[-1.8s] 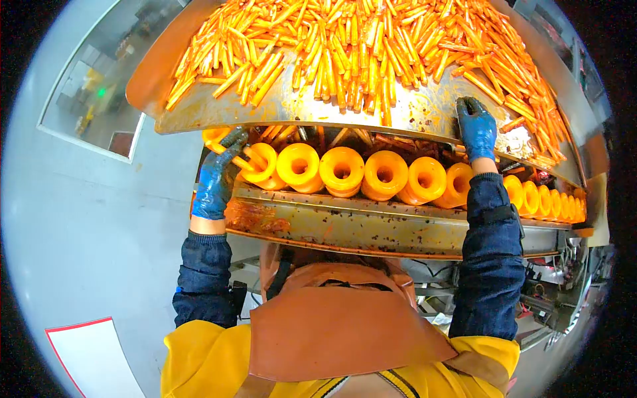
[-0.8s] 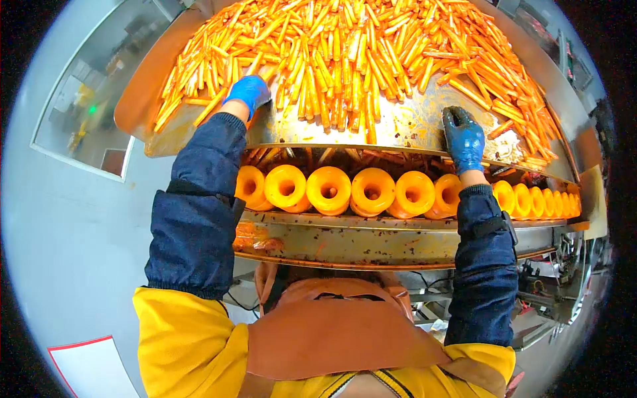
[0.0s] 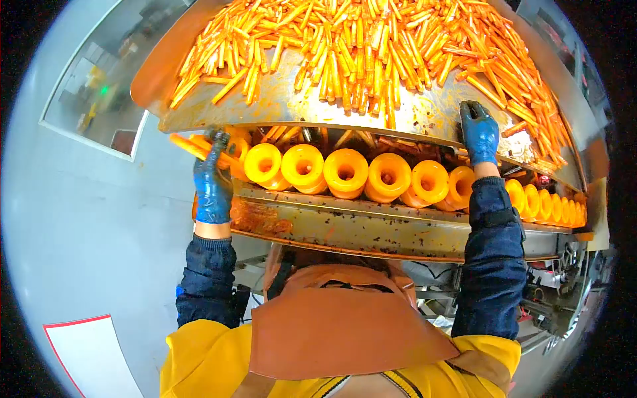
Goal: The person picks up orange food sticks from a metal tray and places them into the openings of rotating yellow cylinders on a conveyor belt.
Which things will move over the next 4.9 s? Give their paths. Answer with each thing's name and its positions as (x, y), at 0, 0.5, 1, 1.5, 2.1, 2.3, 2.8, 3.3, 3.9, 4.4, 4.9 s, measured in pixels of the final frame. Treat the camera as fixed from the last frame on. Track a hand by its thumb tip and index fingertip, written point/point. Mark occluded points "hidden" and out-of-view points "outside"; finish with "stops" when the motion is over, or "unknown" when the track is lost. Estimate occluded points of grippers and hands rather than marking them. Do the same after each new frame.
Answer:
bunch of orange food sticks: (204, 151) (219, 132) hidden hidden hidden hidden hidden hidden hidden hidden hidden
bunch of orange food sticks: hidden (242, 82) (242, 82) (241, 79) (228, 149) (206, 148) (195, 147) hidden hidden hidden hidden
bunch of orange food sticks: hidden hidden hidden hidden hidden hidden hidden (329, 80) (286, 90) (230, 156) (205, 144)
left hand: (221, 143)/(216, 129) (221, 147)/(218, 137) (246, 88)/(230, 75) (246, 70)/(247, 69) (210, 139)/(217, 123) (201, 141)/(203, 125) (202, 140)/(202, 124) (331, 80)/(325, 69) (288, 67)/(294, 69) (238, 146)/(234, 140) (200, 135)/(203, 124)

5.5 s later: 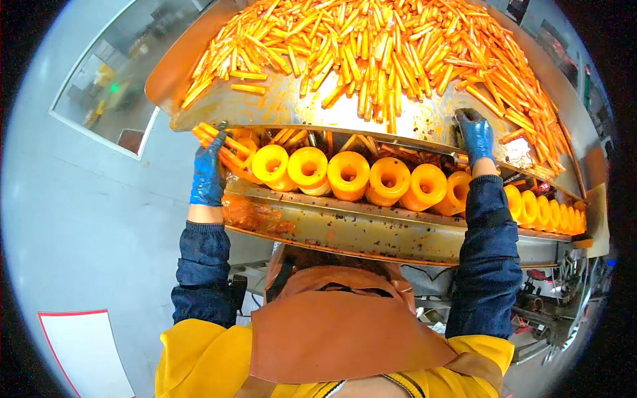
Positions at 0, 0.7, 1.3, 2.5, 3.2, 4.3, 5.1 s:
bunch of orange food sticks: (224, 149) (228, 147) (214, 139) hidden hidden hidden hidden
bunch of orange food sticks: hidden hidden hidden (281, 61) (235, 146) (220, 144) (245, 147)
left hand: (227, 137)/(229, 128) (223, 137)/(220, 125) (223, 130)/(220, 130) (290, 51)/(288, 51) (230, 164)/(237, 149) (227, 142)/(230, 132) (254, 147)/(257, 143)

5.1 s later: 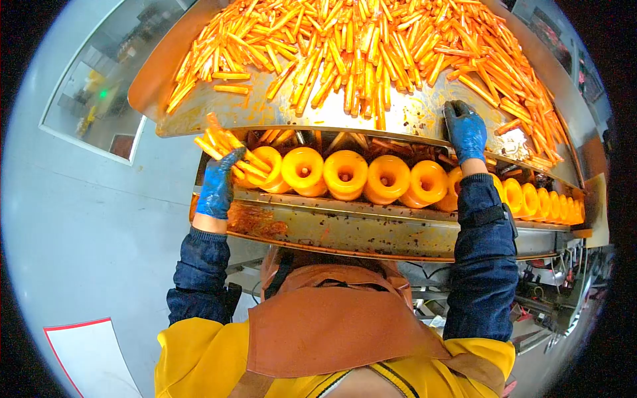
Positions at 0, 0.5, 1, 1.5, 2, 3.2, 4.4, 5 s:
bunch of orange food sticks: (230, 151) (226, 140) (216, 142) (194, 153) (209, 153) hidden hidden hidden
bunch of orange food sticks: hidden hidden (302, 82) (302, 82) (302, 82) (203, 118) (200, 150) (179, 139)
left hand: (238, 152)/(241, 146) (226, 155)/(221, 145) (234, 144)/(233, 133) (203, 146)/(199, 131) (206, 140)/(204, 126) (196, 100)/(189, 93) (194, 138)/(198, 130) (192, 134)/(198, 130)

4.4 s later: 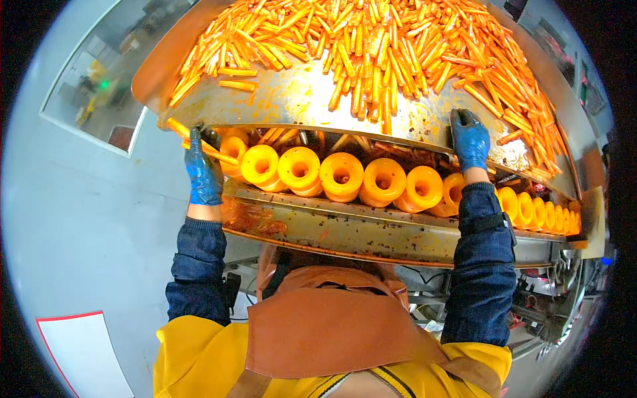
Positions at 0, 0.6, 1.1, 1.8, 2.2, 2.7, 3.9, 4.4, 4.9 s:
bunch of orange food sticks: (204, 145) (183, 133) hidden hidden hidden hidden hidden hidden hidden
bunch of orange food sticks: hidden hidden hidden hidden hidden (230, 43) (273, 156) (246, 147) hidden
bunch of orange food sticks: hidden hidden hidden (322, 97) (320, 86) (270, 104) stops
left hand: (198, 132)/(202, 125) (196, 128)/(202, 125) (295, 90)/(290, 81) (313, 101)/(327, 76) (316, 90)/(320, 77) (241, 45)/(232, 45) (282, 138)/(276, 126) (240, 116)/(233, 109) (240, 122)/(244, 120)

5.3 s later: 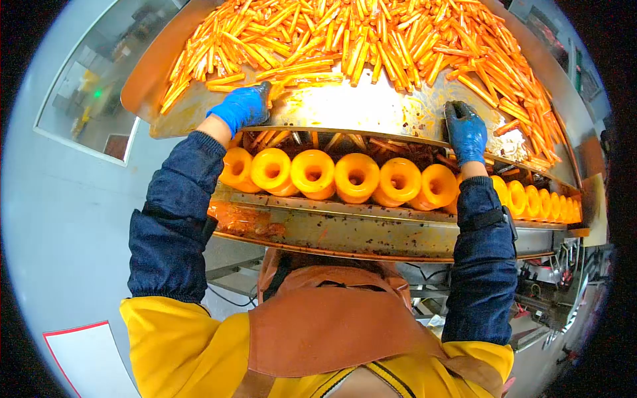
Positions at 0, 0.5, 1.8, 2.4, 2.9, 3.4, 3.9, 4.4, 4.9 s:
bunch of orange food sticks: (267, 98) (209, 141) hidden hidden hidden hidden hidden hidden hidden
bunch of orange food sticks: (304, 76) (304, 76) (319, 71) (202, 105) (198, 162) (194, 154) (182, 151) hidden hidden
left hand: (267, 108)/(266, 90) (210, 134)/(215, 122) (318, 78)/(323, 58) (199, 95)/(206, 84) (195, 149)/(196, 136) (194, 141)/(192, 123) (181, 136)/(178, 122) (250, 98)/(255, 79) (223, 92)/(231, 76)

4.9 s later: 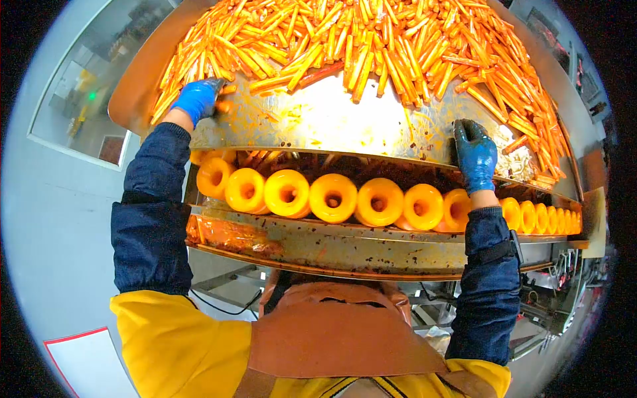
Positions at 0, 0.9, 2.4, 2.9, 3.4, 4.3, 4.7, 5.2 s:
bunch of orange food sticks: (221, 92) (185, 160) hidden hidden hidden hidden hidden hidden
long brown scraper: hidden hidden (571, 153) (571, 153) (571, 153) (564, 136) (548, 121) (533, 109)
left hand: (216, 103)/(223, 85) (177, 146)/(180, 135) (210, 152)/(205, 139) (268, 103)/(275, 96) (424, 105)/(425, 104) (566, 123)/(561, 109) (547, 101)/(534, 89) (527, 96)/(515, 81)
right hand: (458, 125)/(462, 124) (459, 124)/(464, 122) (462, 123)/(464, 123) (459, 126)/(458, 128) (517, 148)/(516, 141) (575, 172)/(576, 154) (564, 150)/(561, 130) (556, 138)/(552, 118)

